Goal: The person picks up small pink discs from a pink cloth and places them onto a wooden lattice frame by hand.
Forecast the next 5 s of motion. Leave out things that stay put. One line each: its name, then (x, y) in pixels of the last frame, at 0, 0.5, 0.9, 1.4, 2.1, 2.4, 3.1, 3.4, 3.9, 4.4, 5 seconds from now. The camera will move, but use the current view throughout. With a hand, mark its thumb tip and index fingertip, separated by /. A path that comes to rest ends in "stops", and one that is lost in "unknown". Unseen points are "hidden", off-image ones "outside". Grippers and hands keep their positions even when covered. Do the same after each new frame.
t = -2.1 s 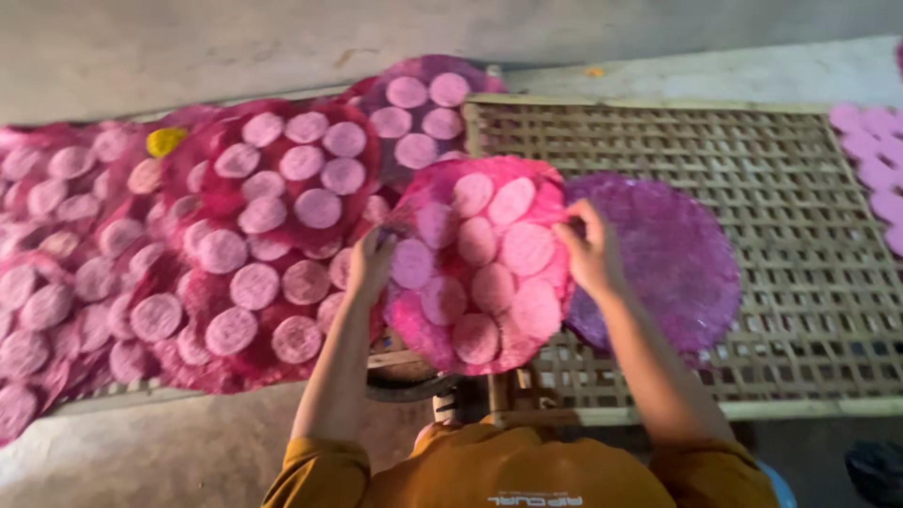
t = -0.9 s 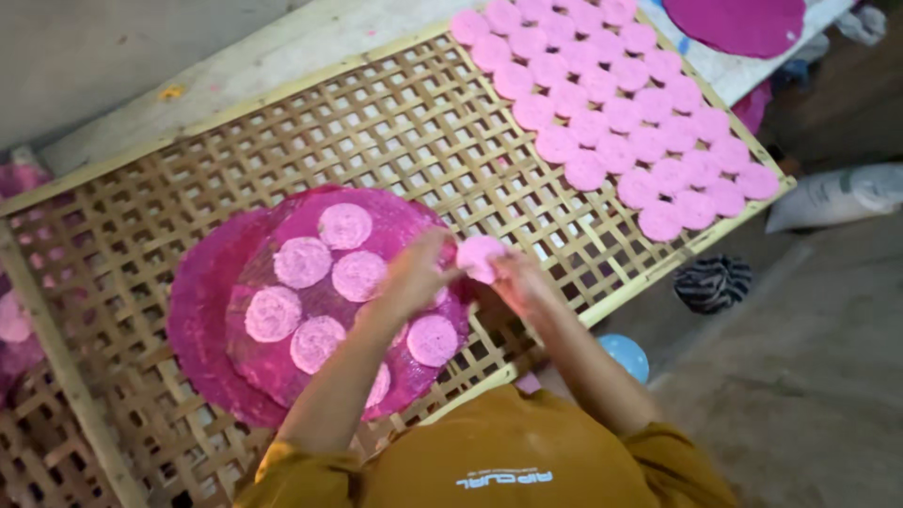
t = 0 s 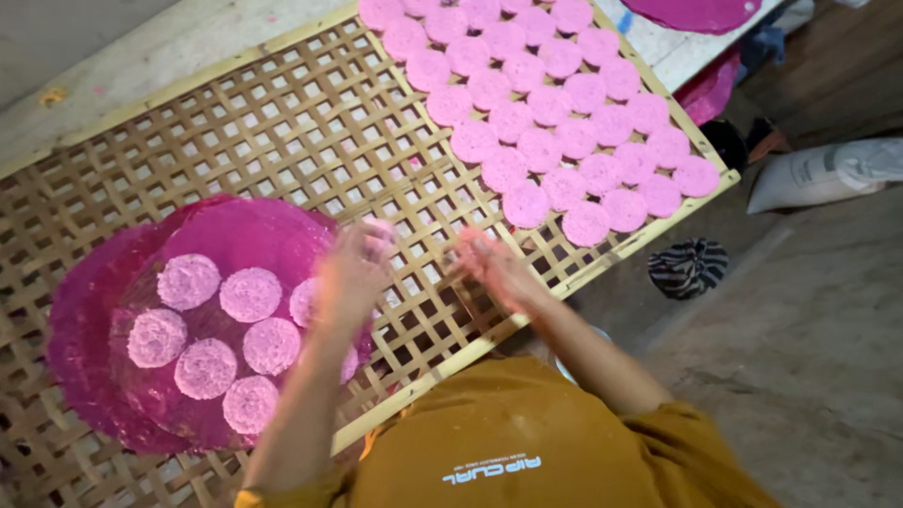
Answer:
pink mesh cloth: (240, 322) (240, 322) (240, 322) (240, 322) (240, 322) (240, 322) (240, 322) (240, 322) (237, 329) (211, 292) (194, 289)
pink disc: (378, 237) (542, 230) stops
pink disc: (309, 302) (326, 296) (348, 296) (567, 269) (526, 262) (542, 284) stops
pink disc: (188, 281) (188, 281) (188, 281) (188, 281) (188, 281) (205, 285) (236, 232) (339, 70) (342, 41) (312, 30) (312, 30)
pink disc: (250, 295) (250, 295) (250, 295) (250, 295) (250, 295) (250, 295) (250, 295) (250, 295) (250, 295) (250, 295) (325, 173)
left hand: (371, 270)/(375, 253) (321, 300)/(300, 270) (356, 308)/(352, 296) (498, 310)/(491, 289) (187, 282)/(141, 270) (204, 291)/(164, 289) (259, 238)/(214, 227) (193, 251)/(138, 230) (194, 241)/(189, 240) (226, 259)/(186, 260) (304, 236)/(268, 210)
right hand: (474, 245)/(463, 241) (550, 234)/(555, 207) (489, 275)/(481, 264) (570, 264)/(565, 246) (515, 255)/(510, 230) (375, 281)/(360, 268) (251, 228)/(238, 233) (350, 77)/(343, 56) (362, 35)/(347, 10) (324, 195)/(309, 186) (328, 160)/(326, 150)

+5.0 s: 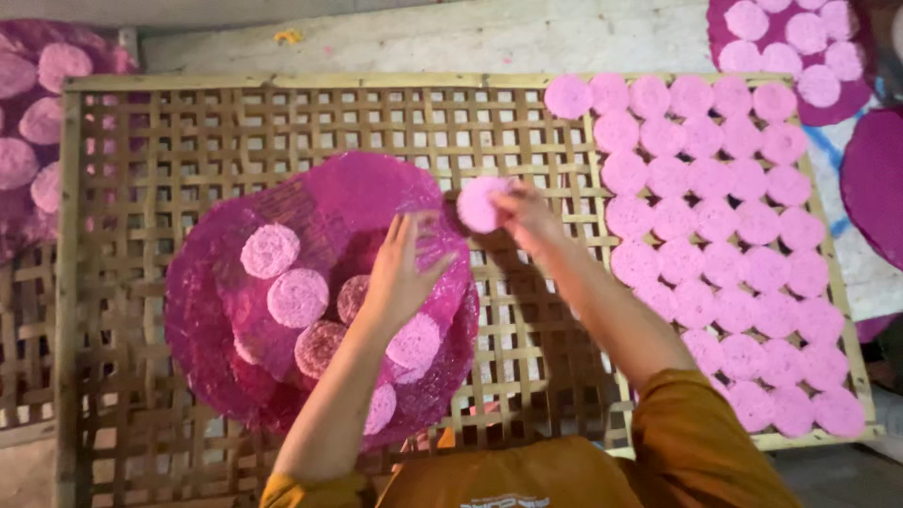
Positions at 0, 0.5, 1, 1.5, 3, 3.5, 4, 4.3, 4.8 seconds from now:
pink mesh cloth: (343, 268) (343, 268) (343, 268) (343, 268) (402, 264) (447, 254) (398, 246) (395, 250) (421, 231)
pink disc: (484, 205) (562, 134) (572, 121) stops
pink disc: (413, 340) (408, 339) (470, 317) (574, 169) (584, 169) stops
pink disc: (323, 349) (323, 349) (323, 349) hidden (582, 207) (589, 207) stops
pink disc: (269, 251) (269, 251) (269, 251) (269, 251) (269, 251) (412, 241) (584, 249) (586, 244) (596, 247)
pink disc: (298, 298) (298, 298) (298, 298) (298, 298) (298, 298) (298, 298) (298, 298) (298, 298) (462, 279)
left hand: (454, 262)/(432, 222) (405, 331)/(394, 306) (477, 324)/(463, 300) (360, 291)/(343, 258) (298, 255)/(279, 242) (381, 245)/(381, 239) (293, 242)/(288, 238) (318, 272)/(310, 271) (367, 275)/(352, 251)
right hand: (490, 193)/(490, 181) (575, 129)/(576, 110) (495, 279)/(470, 313) (582, 162)/(584, 137) (591, 200)/(600, 189) (408, 252)/(408, 236) (593, 244)/(597, 235) (599, 229)/(608, 218) (472, 273)/(469, 261)

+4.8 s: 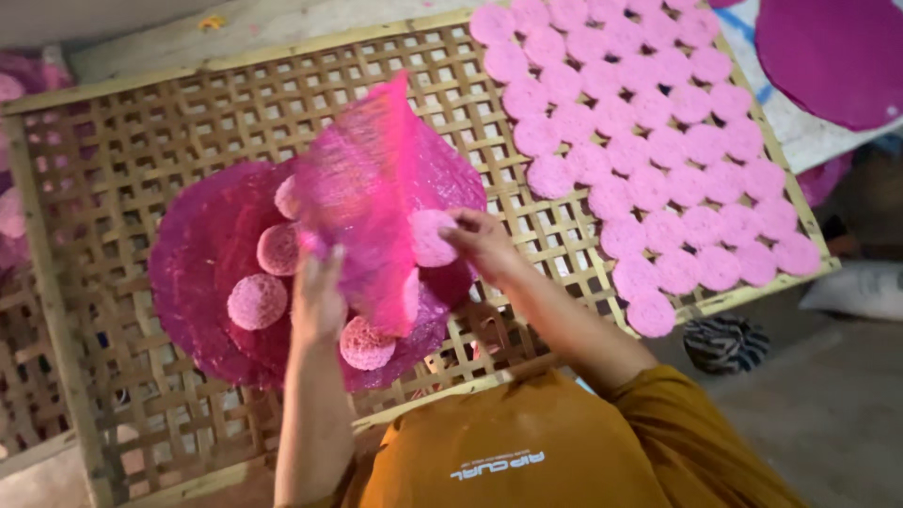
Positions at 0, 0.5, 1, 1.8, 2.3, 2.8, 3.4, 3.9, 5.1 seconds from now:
pink mesh cloth: (381, 198) (376, 221) (380, 228) (367, 222) (391, 217) (693, 81) (782, 82) stops
pink disc: (432, 237) (561, 219) (538, 218) stops
pink disc: (409, 296) (409, 296) (401, 305) (577, 271) (652, 199) (557, 259) stops
pink disc: hidden hidden hidden hidden hidden (424, 222) (379, 239) (525, 255) (563, 315)
left hand: (337, 249)/(318, 232) (378, 294)/(370, 256) (386, 300)/(387, 276) (477, 282)/(463, 243) (463, 244)/(461, 232) (461, 263)/(440, 238) (372, 244)/(342, 246) (547, 286)/(526, 256) (455, 310)/(448, 290)
right hand: (442, 232)/(437, 222) (566, 216)/(571, 198) (416, 284)/(400, 261) (551, 267)/(546, 250) (553, 232)/(551, 211) (788, 78)/(798, 58) (873, 134)/(861, 133) (541, 236)/(516, 231) (567, 287)/(561, 280)

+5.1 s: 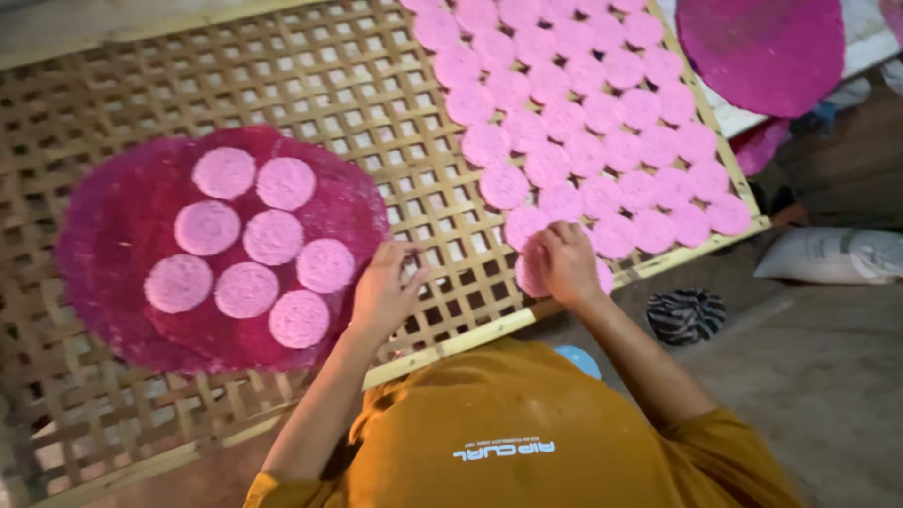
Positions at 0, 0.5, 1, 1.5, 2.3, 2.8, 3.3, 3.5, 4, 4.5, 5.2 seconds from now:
pink disc: (533, 271) (534, 248) stops
pink disc: (285, 183) (339, 163) (406, 99) (409, 12) (408, 0) stops
pink disc: (223, 172) (223, 172) (240, 153) (245, 151) (407, 33) (399, 25) stops
pink disc: (272, 237) (272, 237) (272, 237) (272, 237) (281, 212) (319, 186) (432, 77) (432, 74) (416, 62) stops
pink disc: (206, 227) (206, 227) (206, 227) (206, 227) (206, 227) (206, 227) (206, 227) (239, 213) (383, 169) (444, 112) (430, 102)
pink disc: (325, 265) (325, 265) (325, 265) (325, 265) (325, 265) (325, 265) (325, 265) (325, 265) (339, 257) (351, 249) (444, 190)
left hand: (425, 271)/(418, 250) (329, 168)/(301, 142) (274, 165)/(230, 151) (253, 159)/(237, 151) (284, 223)/(259, 196) (339, 216)/(331, 206) (236, 231)/(194, 219) (237, 224)/(213, 217) (393, 211)/(375, 186) (347, 264)/(328, 244) (321, 255)/(296, 229)
right hand: (539, 248)/(533, 240) (372, 212)/(369, 201) (409, 92)/(401, 83) (425, 2)/outside (433, 44)/(428, 25) (374, 147)/(365, 186) (447, 81)/(438, 56) (453, 78)/(444, 52) (402, 167)/(393, 170) (464, 115)/(457, 90) (451, 190)/(443, 172)

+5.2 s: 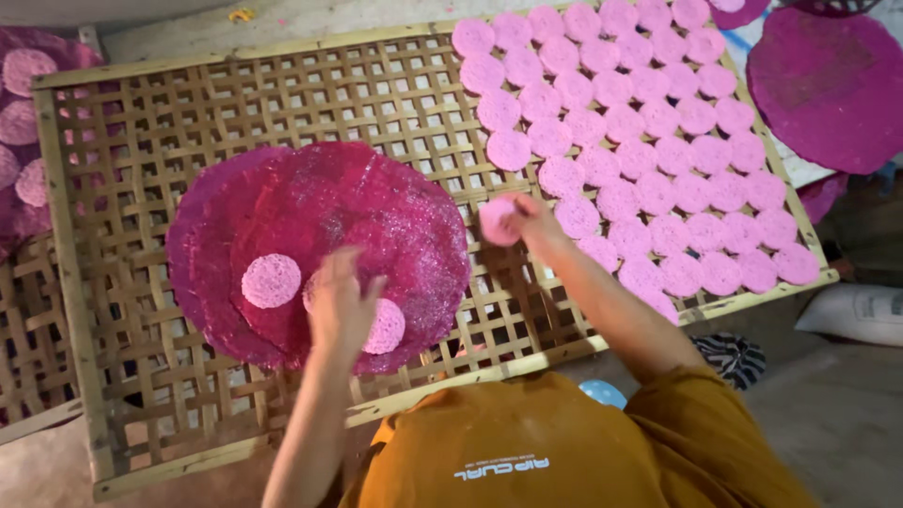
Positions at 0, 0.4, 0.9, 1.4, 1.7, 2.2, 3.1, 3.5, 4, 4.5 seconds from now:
dark pink mesh cloth: (350, 254) (350, 254) (350, 254) (350, 254) (350, 254) (350, 254) (350, 254) (350, 254) (371, 234) (611, 145)
pink disc: (499, 220) (521, 192) (517, 178) stops
pink disc: (315, 292) (338, 294) (455, 305) (532, 229) (532, 218) stops
pink disc: (381, 326) (381, 326) (381, 326) (378, 325) (399, 322) (533, 269) (541, 259) stops
pink disc: (271, 279) (271, 279) (271, 279) (271, 279) (271, 279) (264, 269) (493, 326) (542, 301) (546, 317) (546, 317)
left hand: (381, 280)/(359, 253) (327, 297)/(316, 280) (454, 324)/(434, 294) (378, 327)/(360, 304) (403, 328)/(397, 326) (273, 264)/(241, 231) (488, 347)/(474, 310) (434, 298)/(413, 257) (436, 288)/(415, 257) (660, 210)/(656, 187)
right hand: (504, 219)/(497, 201) (531, 184)/(530, 162) (466, 282)/(445, 285) (536, 225)/(538, 204) (510, 256)/(511, 237) (532, 263)/(536, 234) (495, 314)/(484, 307) (549, 295)/(556, 269) (535, 272)/(529, 259) (628, 160)/(611, 144)

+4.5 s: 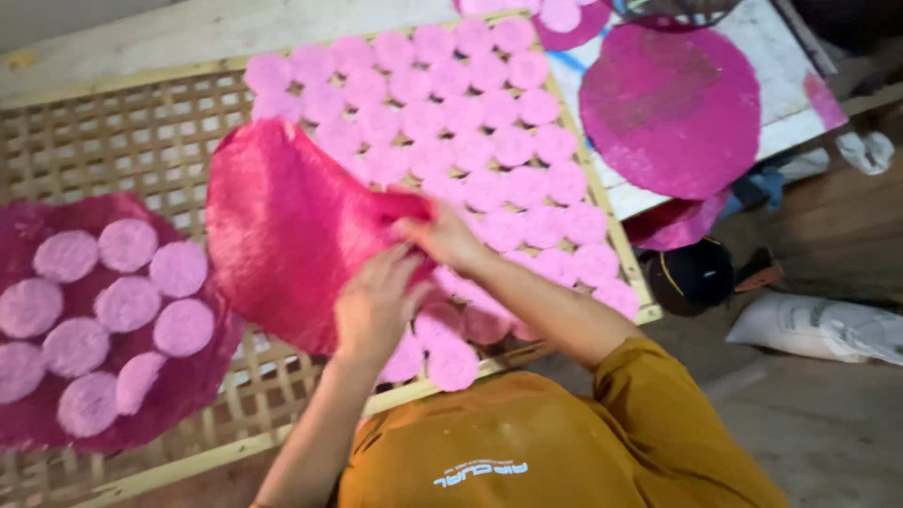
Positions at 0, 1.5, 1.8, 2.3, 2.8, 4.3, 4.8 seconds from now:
pink mesh cloth: (106, 325) (106, 325) (106, 325) (106, 325) (102, 341) (16, 331) (16, 331)
pink disc: (127, 244) (94, 254) (100, 267) (238, 111) (177, 87) hidden hidden
folded pink disc: (140, 381) (140, 381) (140, 381) (140, 381) (140, 381) (109, 375) (108, 382)
left hand: (419, 283)/(412, 259) (143, 248)/(129, 237) (134, 272)/(109, 242) (29, 313)/(2, 284) outside (103, 407)/(76, 383) (64, 387)/(61, 374)
right hand: (401, 225)/(389, 207) (197, 259)/(195, 248) (209, 236)/(210, 229) (262, 103)/(258, 83) (220, 85)/(194, 45) (114, 382)/(98, 369) (138, 368)/(103, 360)

